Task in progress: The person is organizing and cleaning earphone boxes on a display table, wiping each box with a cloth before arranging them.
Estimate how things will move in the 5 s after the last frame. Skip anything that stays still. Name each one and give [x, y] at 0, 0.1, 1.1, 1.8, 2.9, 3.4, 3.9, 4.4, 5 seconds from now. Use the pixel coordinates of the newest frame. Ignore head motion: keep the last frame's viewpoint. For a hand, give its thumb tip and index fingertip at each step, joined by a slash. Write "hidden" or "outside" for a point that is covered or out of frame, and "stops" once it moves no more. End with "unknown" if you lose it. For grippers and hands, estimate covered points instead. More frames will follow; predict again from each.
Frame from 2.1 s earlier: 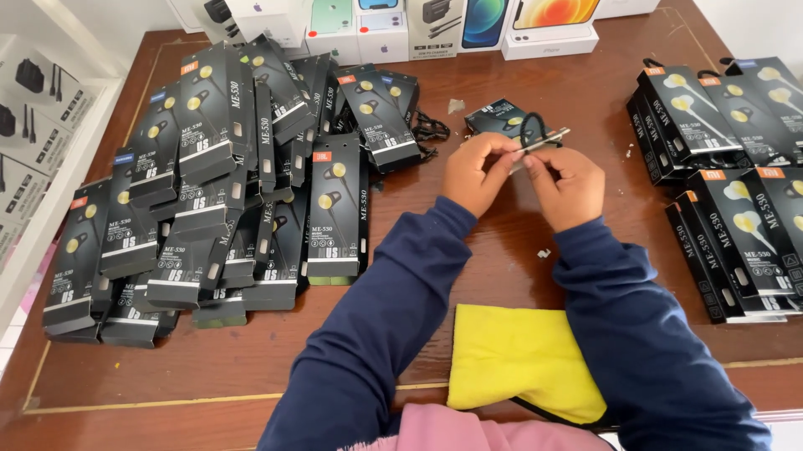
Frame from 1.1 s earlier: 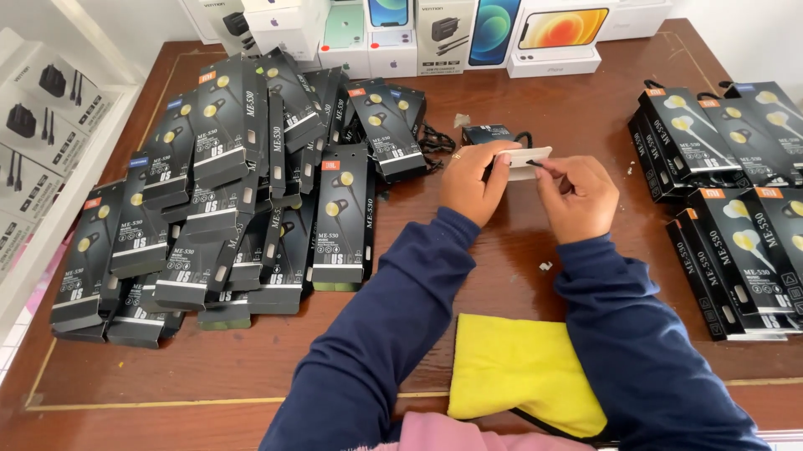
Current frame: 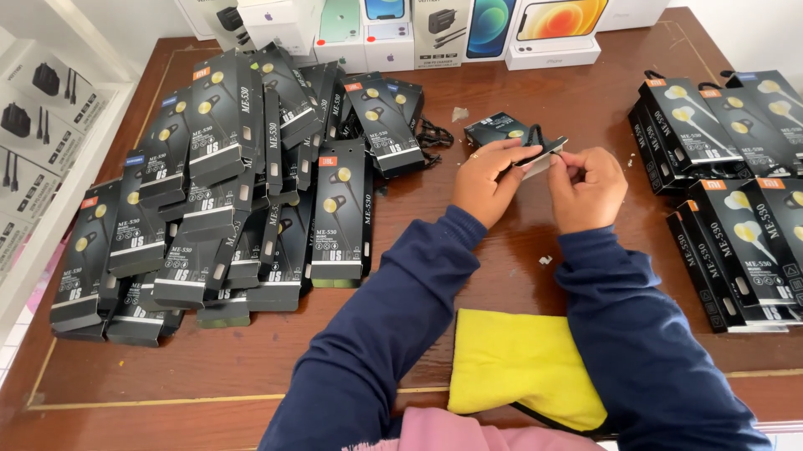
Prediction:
black ME-530 earphone box with white flaps: [508, 135] [505, 135] [503, 136] [502, 146] [502, 122] [504, 128] [493, 153] [490, 151] [498, 156]
left hand: [527, 161]/[539, 146] [527, 161]/[537, 147] [520, 165]/[536, 155] [530, 172]/[538, 149] [486, 133]/[469, 119] [482, 133]/[475, 127] [505, 184]/[542, 136] [502, 168]/[540, 141] [487, 173]/[542, 152]
right hand: [555, 154]/[562, 160] [554, 156]/[559, 160] [551, 158]/[553, 164] [528, 172]/[549, 167] [524, 171]/[562, 120] [548, 161]/[558, 145] [541, 166]/[538, 169] [542, 179]/[540, 170] [560, 186]/[543, 166]

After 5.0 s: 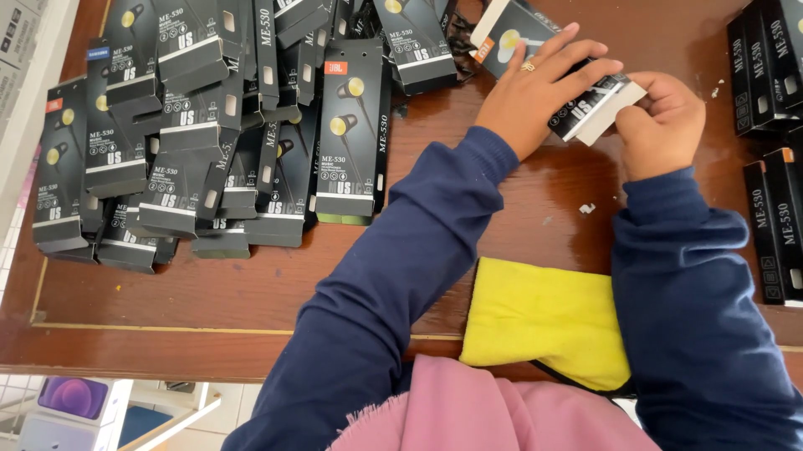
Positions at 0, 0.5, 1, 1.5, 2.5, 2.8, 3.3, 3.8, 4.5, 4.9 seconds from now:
black ME-530 earphone box with white flaps: [552, 69] [567, 52] [581, 37] [594, 36] [568, 62] [560, 63] [555, 72] [550, 74] [549, 128] [545, 124]
yellow cleaning cloth: [545, 321] [545, 321] [545, 321] [545, 321] [545, 321] [545, 321] [545, 321] [596, 302] [624, 129] [609, 104]
left hand: [532, 92]/[614, 67] [525, 103]/[594, 25] [578, 80]/[550, 14] [555, 97]/[590, 36] [540, 117]/[599, 90] [550, 127]/[603, 94] [540, 128]/[581, 113] [557, 136]/[587, 123] [556, 194]/[579, 184] [553, 194]/[575, 183]
right hand: [626, 115]/[609, 86] [628, 101]/[625, 75] [602, 101]/[611, 90] [623, 105]/[641, 74] [602, 118]/[600, 102] [598, 123]/[602, 129] [659, 85]/[657, 68] [551, 312]/[541, 302] [583, 105]/[581, 90] [581, 82]/[574, 68]

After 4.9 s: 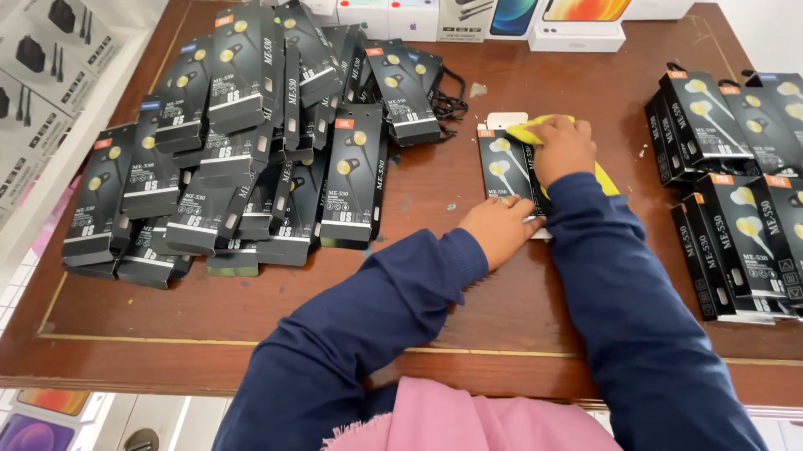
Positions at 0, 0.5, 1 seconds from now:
yellow cleaning cloth: [562, 160] [601, 263] [526, 330]
left hand: [522, 229]/[539, 220] [523, 219]/[538, 216] [512, 205]/[494, 142]
right hand: [539, 143]/[533, 133] [571, 247]/[567, 232] [500, 254]/[504, 227]

